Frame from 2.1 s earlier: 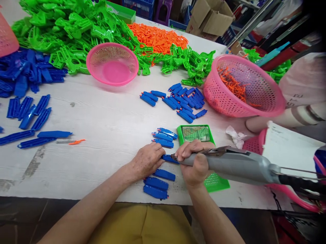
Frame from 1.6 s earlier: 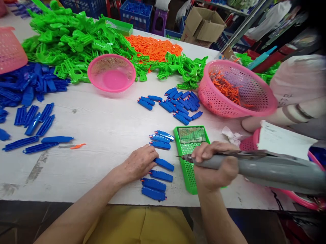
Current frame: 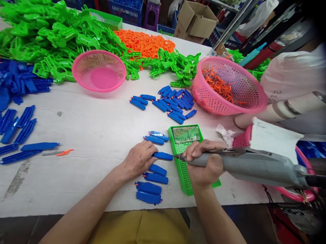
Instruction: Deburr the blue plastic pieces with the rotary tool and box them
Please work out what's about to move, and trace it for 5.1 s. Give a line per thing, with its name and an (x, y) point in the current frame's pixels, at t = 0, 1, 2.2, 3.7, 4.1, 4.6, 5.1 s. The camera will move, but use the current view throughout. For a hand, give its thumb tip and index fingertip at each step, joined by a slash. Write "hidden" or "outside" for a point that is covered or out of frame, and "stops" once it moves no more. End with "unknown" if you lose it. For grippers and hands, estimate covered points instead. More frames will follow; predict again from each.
grey electric rotary tool: (244, 167) (229, 158) (230, 162) (228, 172) (235, 174) (236, 165) (227, 161)
right hand: (213, 152)/(207, 149) (202, 148)/(197, 147) (200, 151)/(196, 148) (195, 160)/(188, 153) (201, 161)/(193, 154) (202, 153)/(198, 150) (196, 151)/(194, 149)

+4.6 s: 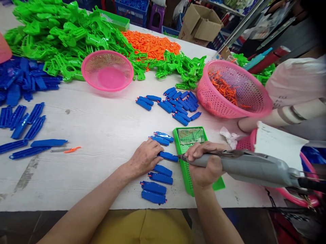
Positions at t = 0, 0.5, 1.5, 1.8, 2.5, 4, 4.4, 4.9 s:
grey electric rotary tool: (247, 167) (237, 163) (260, 165) (258, 166) (256, 166) (210, 158) (286, 172) (265, 162)
blue plastic piece: (168, 157) (169, 157) (169, 155) (169, 155) (168, 157) (164, 156) (161, 162) (164, 162)
blue plastic piece: (160, 141) (160, 141) (160, 141) (160, 141) (160, 141) (160, 141) (160, 141) (166, 151)
left hand: (161, 157)/(164, 153) (161, 156)/(162, 154) (160, 156)/(164, 153) (160, 156)/(163, 153) (160, 157)/(162, 154) (161, 157)/(160, 156) (152, 155)/(156, 151) (159, 152)/(162, 150)
right hand: (212, 154)/(207, 151) (204, 152)/(203, 151) (228, 152)/(223, 150) (226, 151)/(222, 151) (222, 151)/(220, 152) (176, 147)/(180, 149) (244, 155)/(232, 152) (232, 149)/(228, 150)

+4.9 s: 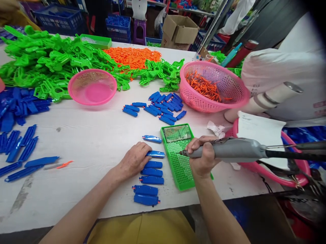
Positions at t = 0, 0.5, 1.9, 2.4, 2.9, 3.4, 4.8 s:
grey electric rotary tool: (232, 150) (229, 149) (200, 151) (233, 151) (218, 148) (216, 149) (188, 144)
right hand: (205, 142)/(203, 143) (204, 142)/(202, 144) (174, 145)/(175, 146) (205, 142)/(200, 142) (195, 142)/(193, 142) (192, 143)/(191, 144) (168, 140)/(167, 140)

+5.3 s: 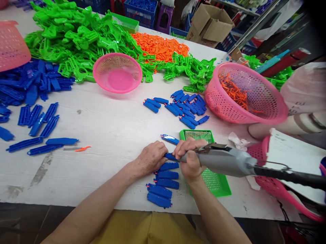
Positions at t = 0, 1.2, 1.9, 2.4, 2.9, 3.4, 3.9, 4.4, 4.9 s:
grey electric rotary tool: (219, 161) (263, 163) (261, 166) (270, 169) (251, 164) (237, 158) (269, 166) (260, 165) (254, 165)
blue plastic piece: (172, 157) (169, 163) stops
blue plastic piece: (170, 139) (171, 151) (169, 154) stops
left hand: (165, 158)/(165, 157) (165, 153)/(170, 149) (162, 153)/(166, 152) (163, 155)/(165, 153) (164, 156)/(164, 154) (164, 157)/(164, 154) (164, 157)/(164, 154) (164, 155)/(165, 153) (164, 155)/(166, 151)
right hand: (188, 150)/(189, 151) (234, 151)/(229, 151) (233, 153)/(229, 153) (239, 154)/(234, 153) (216, 152)/(212, 149) (208, 147)/(206, 147) (232, 152)/(223, 150) (232, 152)/(227, 152) (225, 151)/(223, 153)

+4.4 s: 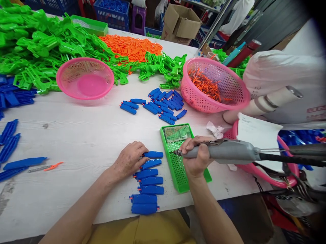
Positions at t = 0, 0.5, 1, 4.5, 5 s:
grey electric rotary tool: (224, 152) (219, 153) (229, 161) (249, 198) (250, 186)
left hand: (148, 156)/(148, 154) (147, 156)/(149, 152) (146, 156)/(148, 155) (118, 134)/(115, 122) (163, 105)/(164, 93)
right hand: (201, 143)/(198, 143) (195, 143)/(194, 146) (197, 150)/(192, 147) (238, 187)/(226, 184) unknown

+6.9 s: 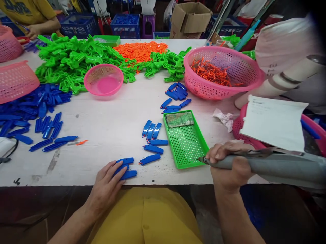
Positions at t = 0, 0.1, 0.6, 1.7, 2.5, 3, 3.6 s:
grey electric rotary tool: (270, 167) (269, 167) (265, 158) (259, 158) (252, 176) (208, 187) (202, 188)
blue plastic piece: (127, 175) (130, 183) (143, 172) (163, 165) (158, 172) stops
blue plastic piece: (124, 162) (129, 167) (141, 158) (155, 160) stops
left hand: (121, 180)/(128, 169) (124, 184)/(131, 174) (137, 175)/(143, 166) (152, 170)/(154, 162) (149, 175)/(152, 170) (154, 173)/(154, 168) (155, 173)/(154, 169)
right hand: (235, 156)/(228, 151) (234, 157)/(227, 152) (227, 150)/(223, 147) (221, 150)/(217, 148) (232, 168)/(221, 159) (188, 179)/(183, 169) (169, 176)/(170, 170)

